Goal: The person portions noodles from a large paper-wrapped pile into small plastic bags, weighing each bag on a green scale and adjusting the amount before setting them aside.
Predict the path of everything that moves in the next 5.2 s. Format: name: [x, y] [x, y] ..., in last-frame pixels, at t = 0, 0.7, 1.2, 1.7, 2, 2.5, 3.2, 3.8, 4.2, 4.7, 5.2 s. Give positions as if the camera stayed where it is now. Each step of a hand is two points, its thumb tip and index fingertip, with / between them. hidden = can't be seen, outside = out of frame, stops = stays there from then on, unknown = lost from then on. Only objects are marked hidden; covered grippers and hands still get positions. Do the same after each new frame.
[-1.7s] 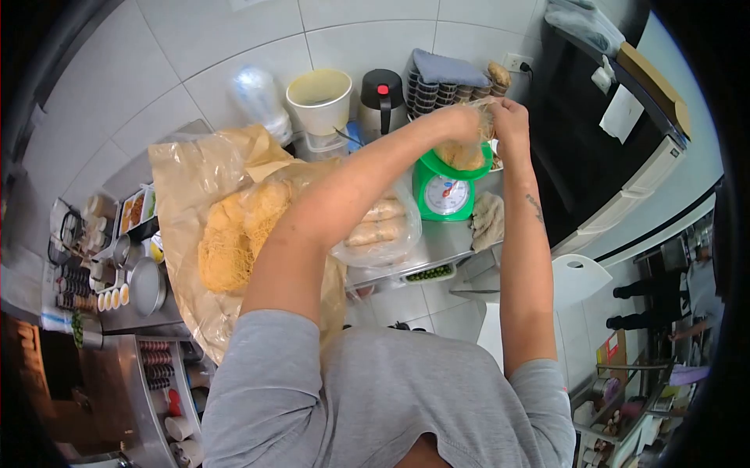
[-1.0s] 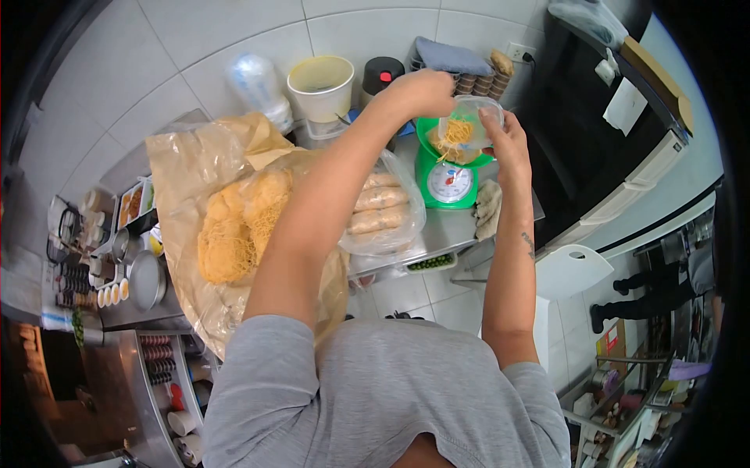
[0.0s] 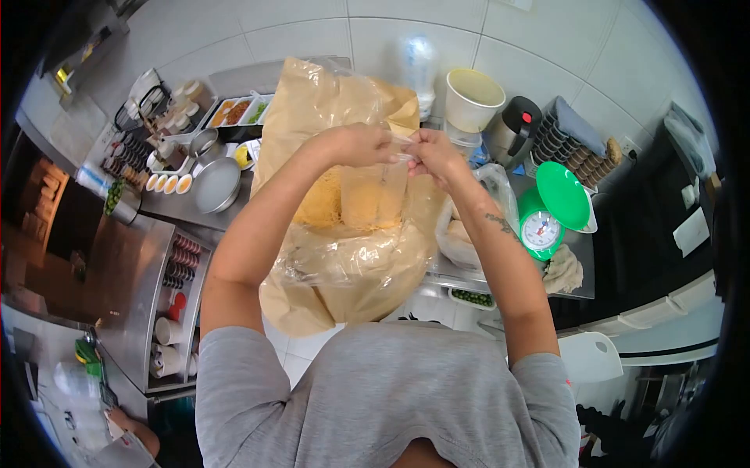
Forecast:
small clear plastic noodle bag: [374, 193] [384, 126] [402, 178] [444, 148] [458, 159] [432, 173] [494, 203] [486, 211] [498, 204] [499, 194] [508, 188]
left hand: [392, 175]/[375, 163] [404, 75]/[395, 78] [404, 141]/[403, 142] [447, 117]/[448, 120] [449, 121]/[447, 114] [408, 156]/[406, 150] [444, 188]/[450, 181] [451, 193]/[437, 171] [478, 241]/[472, 209] [489, 193]/[492, 190] [492, 196]/[493, 190]
right hand: [404, 147]/[406, 149] [425, 153]/[403, 141] [414, 166]/[397, 162] [460, 183]/[472, 146] [414, 165]/[415, 157] [476, 156]/[475, 154] [461, 190]/[451, 184] [475, 200]/[464, 185] [492, 194]/[501, 172] [503, 172]/[499, 165] [506, 172]/[501, 166]

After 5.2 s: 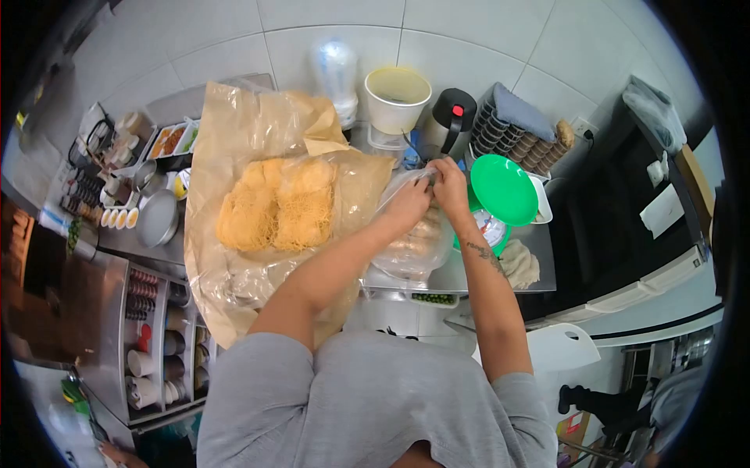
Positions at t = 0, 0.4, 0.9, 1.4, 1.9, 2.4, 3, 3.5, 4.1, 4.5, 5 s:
small clear plastic noodle bag: hidden hidden hidden [331, 62] [313, 64] [339, 15] [333, 186] [371, 211] [347, 206] [355, 188] [351, 195]
handful of yellow noodles: hidden hidden hidden hidden hidden hidden hidden hidden [296, 215] [274, 157] [256, 127]
left hand: [425, 199]/[427, 192] [391, 202]/[390, 190] [389, 206]/[386, 194] [337, 43]/[329, 36] [314, 24]/[316, 21] outside [313, 201]/[302, 174] [293, 191]/[300, 174] [295, 202]/[297, 194] [261, 120]/[259, 116] [244, 86]/[244, 85]
right hand: [437, 173]/[430, 167] [431, 202]/[423, 186] [406, 252]/[397, 224] [403, 255]/[399, 230] [401, 255]/[396, 229] [405, 154]/[430, 99] [365, 197]/[356, 194] [393, 201]/[393, 207] [352, 207]/[351, 205] [338, 153]/[348, 135] [339, 168]/[350, 154]

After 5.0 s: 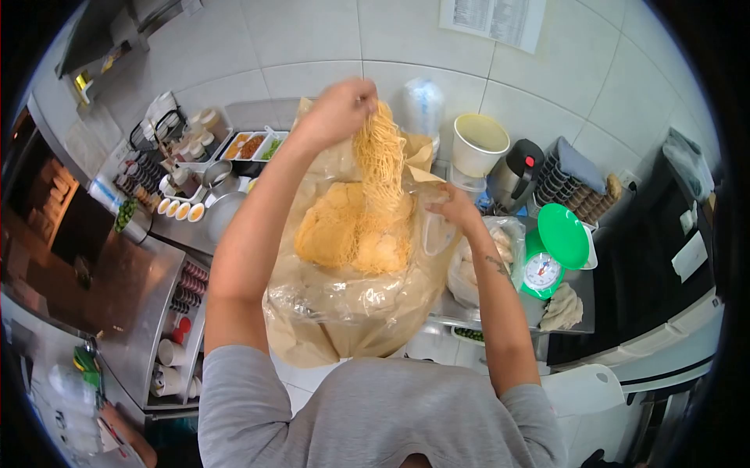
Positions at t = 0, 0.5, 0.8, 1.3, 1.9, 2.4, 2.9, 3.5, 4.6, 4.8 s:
small clear plastic noodle bag: [436, 228] [430, 224] [438, 216] [430, 231] [409, 219] [381, 215] [390, 211] [425, 221] [427, 224] [430, 230]
handful of yellow noodles: [380, 152] [369, 196] [364, 228] [360, 166] [367, 197] [376, 229] [382, 223] [425, 221] [425, 238] hidden
handful of yellow noodles: hidden hidden hidden hidden hidden hidden hidden hidden [419, 173] [439, 210]
left hand: [374, 112]/[371, 110] [369, 155]/[361, 153] [368, 218]/[369, 207] [361, 116]/[355, 109] [356, 202]/[363, 175] [383, 215]/[386, 210] [384, 229]/[371, 204] [410, 217]/[411, 207] [425, 154]/[425, 157] [446, 180]/[443, 171]
right hand: [430, 201]/[438, 190] [452, 204]/[446, 207] [468, 202]/[459, 203] [455, 216]/[447, 213] [427, 201]/[424, 201] [388, 217]/[385, 202] [411, 174]/[403, 183] [447, 188]/[443, 198] [448, 183]/[436, 192] [453, 187]/[439, 195]

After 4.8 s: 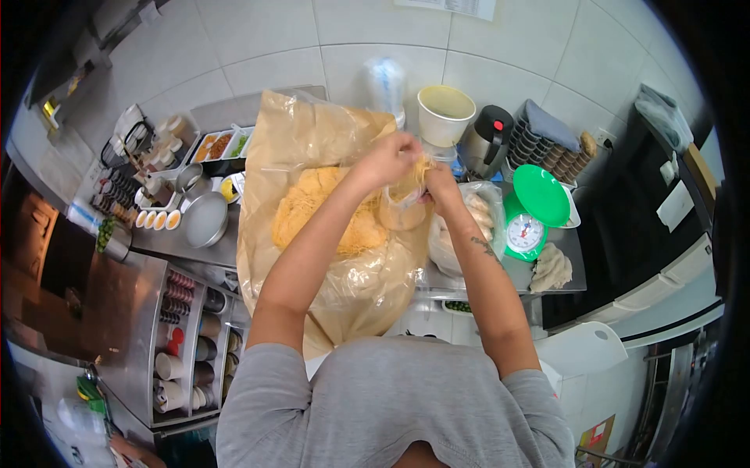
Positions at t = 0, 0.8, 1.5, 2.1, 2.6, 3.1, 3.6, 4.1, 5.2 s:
small clear plastic noodle bag: [403, 202] [407, 206] [406, 206] [408, 201] [474, 139] [559, 185] [559, 183] [547, 172] [396, 203]
handful of yellow noodles: hidden hidden hidden hidden hidden hidden hidden [331, 219] [290, 98]
left hand: [412, 149]/[409, 141] [417, 164]/[417, 158] [354, 191]/[349, 190] [398, 186]/[402, 176] [386, 133]/[389, 131] [350, 205]/[350, 202] [330, 166]/[327, 164] [346, 207]/[349, 196] [296, 81]/[297, 82]
right hand: [421, 157]/[409, 166] [432, 161]/[418, 168] [414, 186]/[418, 183] [428, 169]/[418, 176] [524, 94]/[505, 95] [570, 180]/[568, 174] [573, 175]/[582, 176] [577, 137]/[572, 138] [406, 163]/[402, 171]

